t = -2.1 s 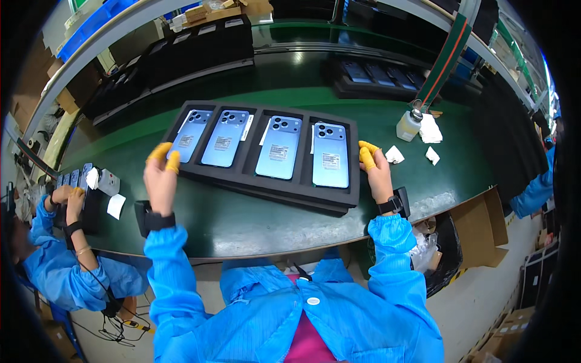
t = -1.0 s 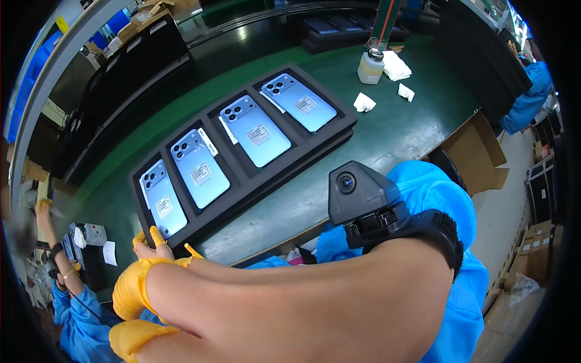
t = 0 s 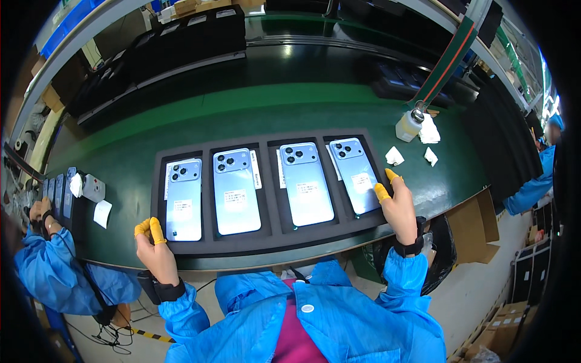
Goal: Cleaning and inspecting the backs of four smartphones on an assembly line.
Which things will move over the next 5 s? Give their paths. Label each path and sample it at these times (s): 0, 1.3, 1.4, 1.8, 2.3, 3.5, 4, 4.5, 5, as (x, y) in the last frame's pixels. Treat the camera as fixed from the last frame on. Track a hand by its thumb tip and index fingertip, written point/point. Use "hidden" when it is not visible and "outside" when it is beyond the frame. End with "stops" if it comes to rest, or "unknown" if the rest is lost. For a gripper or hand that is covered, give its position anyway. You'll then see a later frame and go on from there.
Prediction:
left hand: (153, 222)/(151, 224) (157, 223)/(147, 221) (157, 223)/(150, 222) (156, 220)/(144, 210) (157, 222)/(147, 209) (318, 307)/(335, 298) (330, 316)/(330, 308) (327, 318)/(320, 311) (331, 317)/(326, 308)
right hand: (379, 187)/(387, 174) (378, 175)/(381, 166) (379, 177)/(382, 168) (378, 172)/(384, 162) (380, 172)/(387, 160) (396, 267)/(380, 263) (356, 290)/(356, 276) (337, 298)/(336, 294) (328, 287)/(331, 285)

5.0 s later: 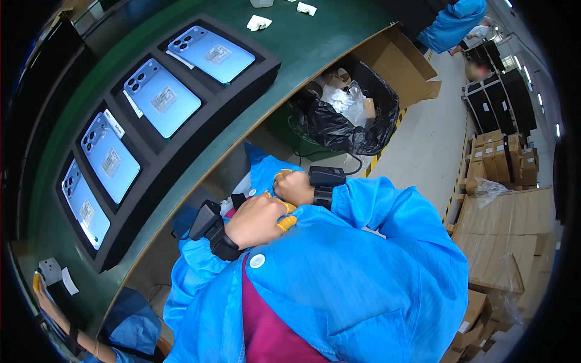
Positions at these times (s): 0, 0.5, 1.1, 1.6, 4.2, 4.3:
white paper tissue: hidden hidden (307, 176) (310, 161) hidden hidden
left hand: (295, 222)/(285, 215) (295, 219)/(287, 212) (274, 193)/(279, 184) (279, 162)/(280, 139) unknown
right hand: (279, 191)/(281, 188) (298, 184)/(295, 181) (317, 171)/(309, 167) (335, 140)/(319, 133) unknown

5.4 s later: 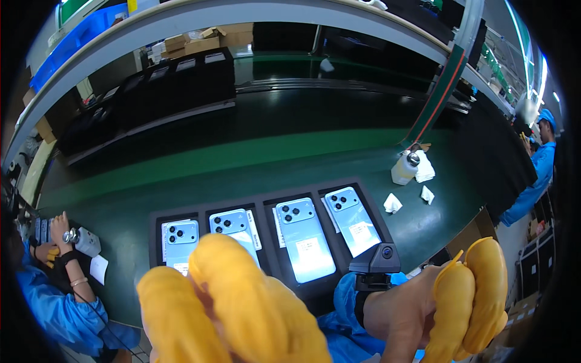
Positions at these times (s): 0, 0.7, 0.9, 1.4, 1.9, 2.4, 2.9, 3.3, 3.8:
left hand: (112, 304)/(138, 260) outside/(155, 340) outside unknown
right hand: (465, 322)/(482, 297) (486, 327)/(476, 332) unknown

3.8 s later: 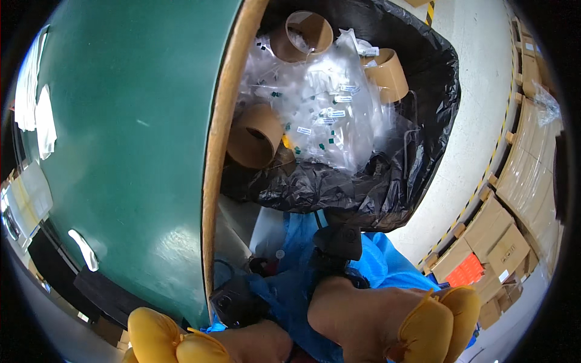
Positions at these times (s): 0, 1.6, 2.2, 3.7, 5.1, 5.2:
white paper tissue: hidden (370, 286) (376, 274) hidden (362, 281) (356, 277)
left hand: outside outside (266, 297)/(320, 266) (191, 243)/(144, 231) (168, 276)/(152, 211) (213, 257)/(180, 198)
right hand: outside (460, 321)/(461, 306) (445, 294)/(424, 305) (438, 278)/(421, 261) (441, 288)/(424, 279) (430, 280)/(419, 273)

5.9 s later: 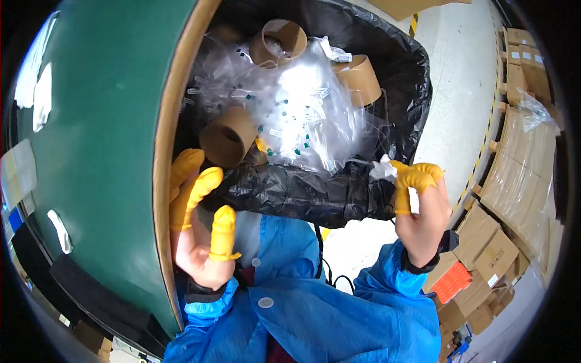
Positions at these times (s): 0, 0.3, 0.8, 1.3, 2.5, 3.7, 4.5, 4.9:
black foam tray stack with four blue phones: (100, 309) (100, 309) (100, 309) (100, 309) (100, 309) (100, 309) (100, 309) (141, 323)
white paper tissue: (383, 169) (348, 179) hidden hidden hidden hidden hidden hidden
left hand: (235, 212)/(206, 171) (234, 228)/(220, 197) (246, 225)/(232, 197) (245, 237)/(234, 216) (246, 247)/(239, 224) (277, 294)/(286, 287) (132, 351)/(124, 342) (131, 338)/(123, 330)
right hand: (404, 188)/(405, 179) (368, 190)/(371, 180) (346, 153)/(333, 145) (349, 133)/(348, 125) (340, 148)/(339, 143) (356, 209)/(354, 183) (58, 246)/(45, 227) (66, 252)/(53, 233)

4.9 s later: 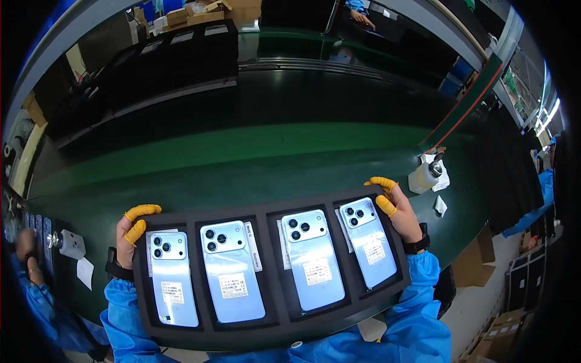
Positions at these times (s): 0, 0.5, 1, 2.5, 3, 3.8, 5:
black foam tray stack with four blue phones: (272, 270) (274, 271) (272, 270) (254, 262) (267, 270) (272, 269) (288, 290)
left hand: (142, 224)/(150, 209) (142, 226)/(151, 211) (142, 224)/(151, 210) (138, 222)/(147, 205) (138, 224)/(147, 207) (139, 223)/(148, 205) (111, 225)/(127, 204)
right hand: (376, 199)/(372, 180) (376, 199)/(370, 183) (375, 196)/(370, 181) (313, 353)/(284, 328) (368, 188)/(361, 177) (369, 190)/(363, 178) (423, 200)/(402, 184)

